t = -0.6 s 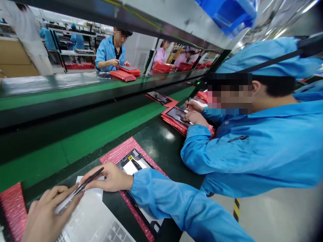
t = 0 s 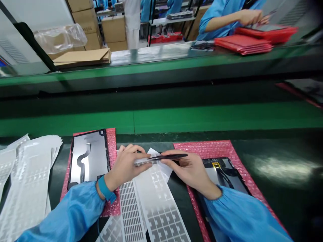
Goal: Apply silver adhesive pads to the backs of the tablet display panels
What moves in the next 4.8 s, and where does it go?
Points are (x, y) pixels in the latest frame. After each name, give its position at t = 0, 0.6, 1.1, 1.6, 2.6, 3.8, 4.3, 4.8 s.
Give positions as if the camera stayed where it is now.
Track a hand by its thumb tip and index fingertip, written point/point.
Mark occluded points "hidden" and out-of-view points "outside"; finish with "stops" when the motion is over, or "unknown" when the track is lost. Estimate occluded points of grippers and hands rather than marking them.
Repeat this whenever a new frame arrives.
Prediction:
black tweezers: (169, 157) (168, 156) (168, 155) (170, 155) (180, 155) (172, 152) (219, 171) (222, 175)
wide sheet of L-shaped silver pads: (160, 205) (164, 205) (163, 205) (163, 204) (149, 181) (159, 195) (163, 216) (163, 216)
small silver adhesive pad: hidden hidden hidden hidden (151, 145) (150, 153) (198, 179) (199, 181)
left hand: (153, 166)/(152, 158) (152, 162)/(152, 158) (150, 161)/(151, 159) (149, 160)/(151, 159) (146, 153)/(133, 130) (153, 157)/(139, 133) (189, 205)/(193, 202) (193, 204)/(199, 198)
right hand: (162, 161)/(161, 156) (161, 160)/(161, 156) (161, 159)/(160, 156) (163, 158)/(162, 155) (172, 156)/(171, 153) (164, 154)/(165, 151) (219, 171)/(232, 162) (219, 176)/(236, 170)

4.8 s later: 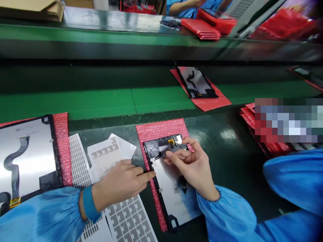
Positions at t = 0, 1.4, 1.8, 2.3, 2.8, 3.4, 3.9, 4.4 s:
black tweezers: (171, 151) (172, 151) (172, 150) (172, 150) (172, 150) (181, 144) (156, 211) (116, 216)
narrow sheet of small silver strips: (85, 185) (85, 185) (85, 185) (85, 185) (85, 185) (85, 185) (85, 185) (86, 197)
small silver adhesive pad: (153, 160) (154, 161) (152, 160) (153, 161) (153, 161) (155, 154) hidden hidden
left hand: (147, 180)/(153, 174) (147, 176)/(152, 167) (148, 177)/(150, 172) (148, 176)/(151, 168) (148, 174)/(155, 164) (147, 177)/(154, 164) outside/(103, 216) (96, 238)/(99, 221)
right hand: (168, 152)/(181, 145) (168, 151)/(180, 144) (167, 152)/(180, 145) (167, 152)/(181, 145) (167, 152)/(180, 145) (179, 144)/(179, 140) (139, 216)/(143, 204) (106, 231)/(110, 218)

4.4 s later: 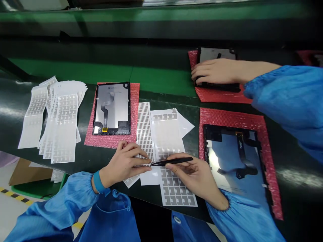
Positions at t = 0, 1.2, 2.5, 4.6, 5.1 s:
tablet display panel on pink bubble sleeve: (113, 109) (113, 109) (113, 109) (112, 101) (168, 130)
black tweezers: (173, 161) (251, 140) (248, 141) (304, 137) (297, 144)
left hand: (151, 168)/(152, 162) (206, 154)/(214, 150) (205, 154)/(213, 145) (117, 61)/(112, 62) (203, 87)/(197, 84)
right hand: (165, 166)/(165, 162) (242, 139)/(240, 143) (236, 141)/(237, 142) (288, 128)/(278, 122) unknown

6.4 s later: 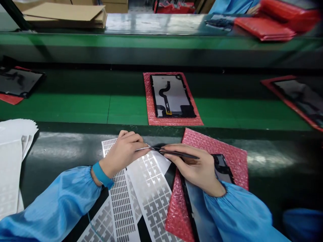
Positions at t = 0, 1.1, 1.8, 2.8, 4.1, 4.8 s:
black tweezers: (174, 153) (182, 158) (227, 150) (218, 177) (241, 183) (164, 241)
narrow sheet of small silver strips: (121, 198) (121, 198) (121, 198) (121, 198) (121, 198) (126, 190)
small silver adhesive pad: hidden (148, 141) (186, 147) (186, 180) stops
left hand: (150, 151)/(148, 149) (152, 143)/(137, 115) (169, 174)/(174, 159) (185, 203)/(192, 195) (176, 203)/(192, 185) outside/(136, 239)
right hand: (167, 154)/(164, 150) (173, 158)/(172, 152) (216, 154)/(215, 147) (212, 177)/(238, 177) (231, 183)/(235, 177) outside/(153, 238)

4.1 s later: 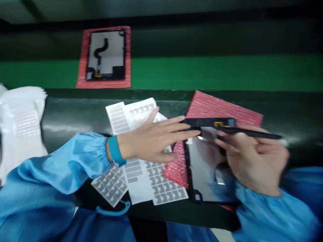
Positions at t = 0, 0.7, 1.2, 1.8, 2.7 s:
black tweezers: (240, 132) (159, 178) (158, 177) (222, 138) (219, 137)
narrow sheet of small silver strips: (129, 153) (127, 150) (125, 148) (126, 151) (126, 151)
left hand: (172, 152)/(190, 138) (137, 182)/(137, 178) (137, 181)/(136, 176) (184, 162)/(188, 154) (184, 156)/(187, 145)
right hand: (229, 133)/(235, 130) (151, 182)/(150, 175) (150, 183)/(149, 177) (211, 141)/(211, 137) (207, 141)/(209, 135)

